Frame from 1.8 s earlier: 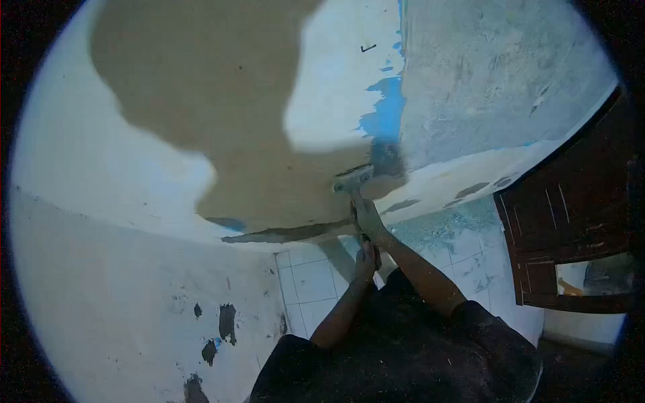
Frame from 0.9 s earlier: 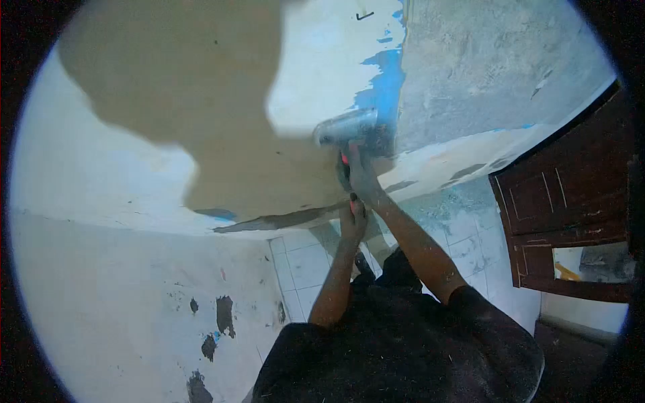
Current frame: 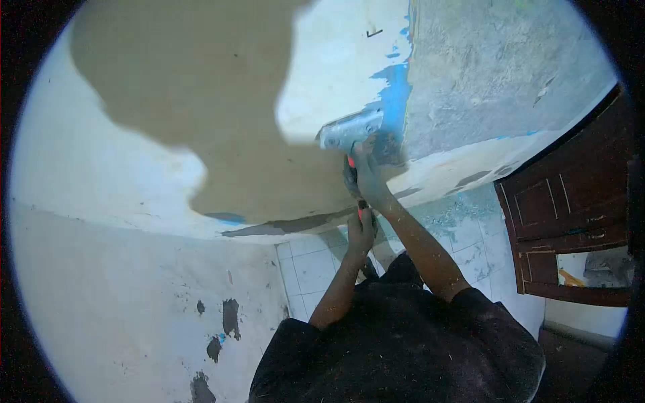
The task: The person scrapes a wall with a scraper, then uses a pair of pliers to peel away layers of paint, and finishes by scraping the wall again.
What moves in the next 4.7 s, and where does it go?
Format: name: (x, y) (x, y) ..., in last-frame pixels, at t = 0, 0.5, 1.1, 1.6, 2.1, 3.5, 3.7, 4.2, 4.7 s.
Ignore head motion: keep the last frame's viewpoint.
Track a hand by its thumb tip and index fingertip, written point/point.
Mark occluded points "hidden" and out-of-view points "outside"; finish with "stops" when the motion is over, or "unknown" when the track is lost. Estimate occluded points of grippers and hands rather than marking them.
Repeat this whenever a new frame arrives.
wide-blade scraper with red and black handle: (356, 176) (359, 204) (360, 205) (360, 200) (359, 197) (363, 195) (362, 192) (360, 178) (366, 205)
left hand: (369, 210)/(371, 221) (369, 238)/(375, 249) (369, 234)/(377, 246) (372, 231)/(379, 242) (368, 227)/(379, 241) (375, 232)/(378, 243) (369, 225)/(378, 240) (368, 215)/(376, 227) (371, 233)/(379, 247)
right hand: (354, 151)/(344, 173) (356, 209)/(353, 194) (358, 182)/(355, 202) (359, 171)/(351, 191) (353, 168)/(349, 188) (367, 165)/(358, 187) (363, 161)/(356, 185) (367, 140)/(358, 170) (366, 180)/(363, 201)

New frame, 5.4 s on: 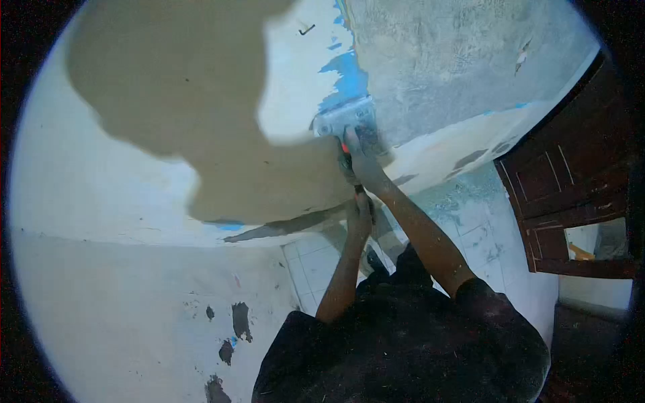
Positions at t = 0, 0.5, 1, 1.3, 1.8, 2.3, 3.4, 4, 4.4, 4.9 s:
wide-blade scraper with red and black handle: (351, 164) (346, 158) (333, 173) (325, 125) (319, 116) (326, 148) (321, 156) (342, 172) (342, 157) (329, 160)
left hand: (360, 192)/(368, 205) (359, 202)/(373, 208) (351, 219)/(362, 215) (347, 191)/(359, 189) (348, 189)/(361, 179) (349, 207)/(361, 205) (345, 214)/(351, 211) (362, 218)/(363, 216) (366, 215)/(369, 212) (359, 221)/(367, 217)
right hand: (339, 151)/(342, 161) (343, 120)/(338, 151) (321, 129)/(318, 157) (317, 65)/(315, 107) (302, 63)/(317, 112) (309, 103)/(316, 140) (310, 119)/(307, 152) (336, 129)/(336, 163) (330, 114)/(329, 146) (308, 113)/(309, 142)

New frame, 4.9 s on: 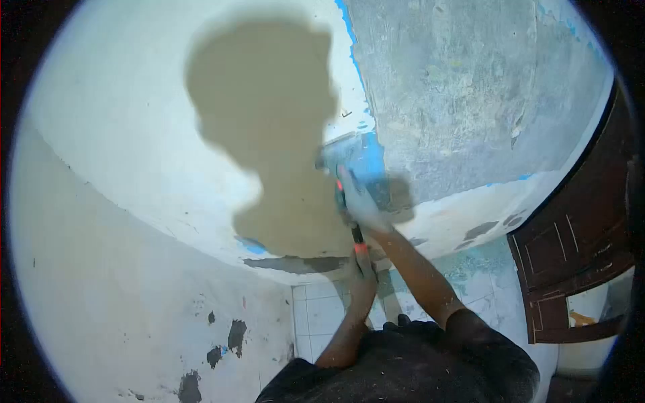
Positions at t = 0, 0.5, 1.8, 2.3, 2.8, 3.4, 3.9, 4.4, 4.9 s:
wide-blade scraper with red and black handle: (349, 204) (340, 201) (343, 214) (326, 166) (343, 209) (340, 196) (336, 196) (322, 176) (327, 182)
left hand: (362, 251)/(369, 252) (356, 250)/(363, 251) (354, 258)/(362, 262) (335, 217)/(347, 217) (357, 259)/(347, 242) (359, 248)/(343, 231) (357, 249)/(339, 230) (345, 233)/(334, 215) (346, 235)/(332, 218)
right hand: (340, 168)/(337, 188) (332, 166)/(324, 187) (333, 187)/(333, 203) (318, 120)/(312, 146) (337, 171)/(335, 194) (332, 155)/(334, 183) (325, 156)/(325, 181) (304, 126)/(311, 157) (312, 132)/(315, 162)

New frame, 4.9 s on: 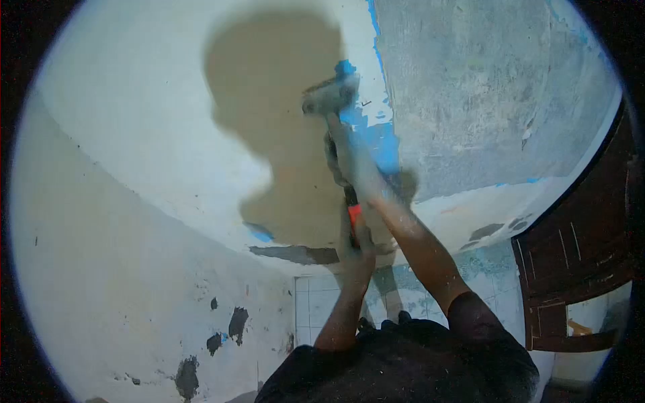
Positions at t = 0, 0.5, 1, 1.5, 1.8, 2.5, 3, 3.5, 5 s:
wide-blade scraper with red and black handle: (344, 167) (355, 181) (366, 145) (377, 196) (377, 169) (382, 195) (370, 157) (373, 189) (377, 188)
left hand: (359, 222)/(346, 205) (370, 234)/(354, 216) (375, 205)/(367, 195) (387, 243)/(382, 231) (388, 225)/(379, 214) (393, 246)/(385, 233) (383, 212)/(376, 202) (385, 241)/(374, 227) (390, 239)/(379, 224)
right hand: (333, 116)/(333, 146) (348, 138)/(348, 165) (366, 93)/(356, 121) (377, 158)/(372, 184) (378, 122)/(369, 150) (377, 156)/(373, 181) (363, 102)/(359, 129) (365, 147)/(356, 168) (369, 141)/(360, 161)

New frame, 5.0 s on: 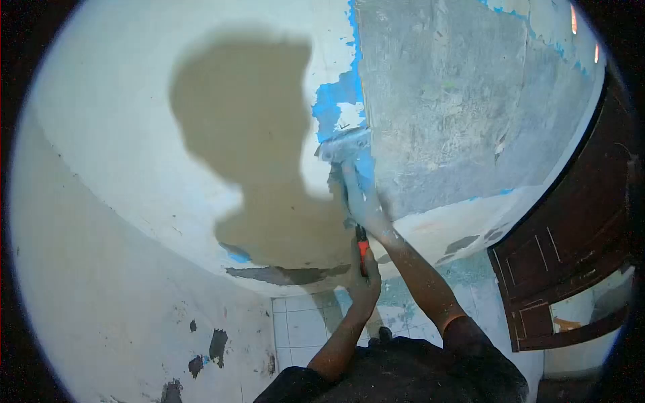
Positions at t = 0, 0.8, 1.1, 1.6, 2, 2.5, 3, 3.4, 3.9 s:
wide-blade scraper with red and black handle: (355, 209) (356, 192) (348, 197) (346, 212) (344, 208) (343, 212) (345, 189) (352, 187) (348, 182)
left hand: (369, 257)/(357, 243) (368, 242)/(360, 231) (360, 245)/(349, 233) (360, 255)/(348, 241) (359, 253)/(347, 239) (360, 260)/(352, 248) (361, 241)/(354, 228) (365, 241)/(351, 225) (361, 239)/(355, 233)
right hand: (348, 163)/(339, 183) (350, 145)/(343, 167) (340, 144)/(334, 168) (336, 169)/(336, 191) (336, 157)/(332, 184) (332, 169)/(331, 194) (340, 137)/(329, 155) (349, 136)/(343, 164) (341, 132)/(334, 155)

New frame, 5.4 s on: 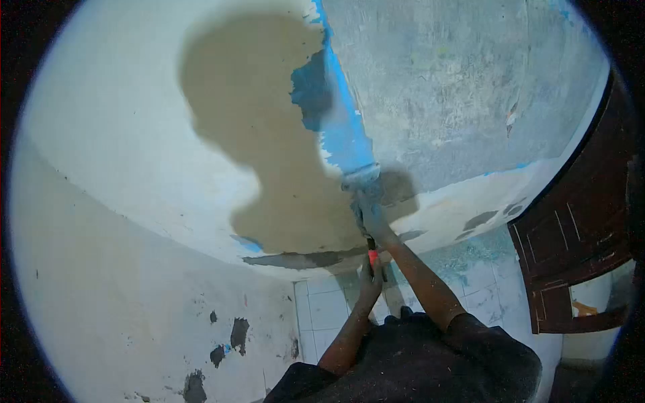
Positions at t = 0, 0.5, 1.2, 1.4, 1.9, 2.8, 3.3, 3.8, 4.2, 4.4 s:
wide-blade scraper with red and black handle: (367, 224) (358, 207) (368, 228) (376, 248) (385, 246) (398, 239) (392, 231) (395, 235) (398, 240) (398, 246)
left hand: (377, 262)/(380, 258) (368, 241)/(372, 247) (380, 252)/(379, 258) (389, 274)/(386, 285) (396, 273)/(392, 283) (411, 267)/(411, 271) (406, 254)/(404, 258) (407, 262)/(403, 267) (412, 266)/(410, 272) (407, 272)/(404, 280)
right hand: (361, 194)/(361, 214) (349, 177)/(351, 198) (364, 202)/(363, 222) (373, 223)/(372, 240) (384, 223)/(381, 236) (387, 226)/(386, 225) (382, 214)/(381, 220) (386, 215)/(384, 220) (388, 219)/(392, 233) (389, 225)/(391, 236)

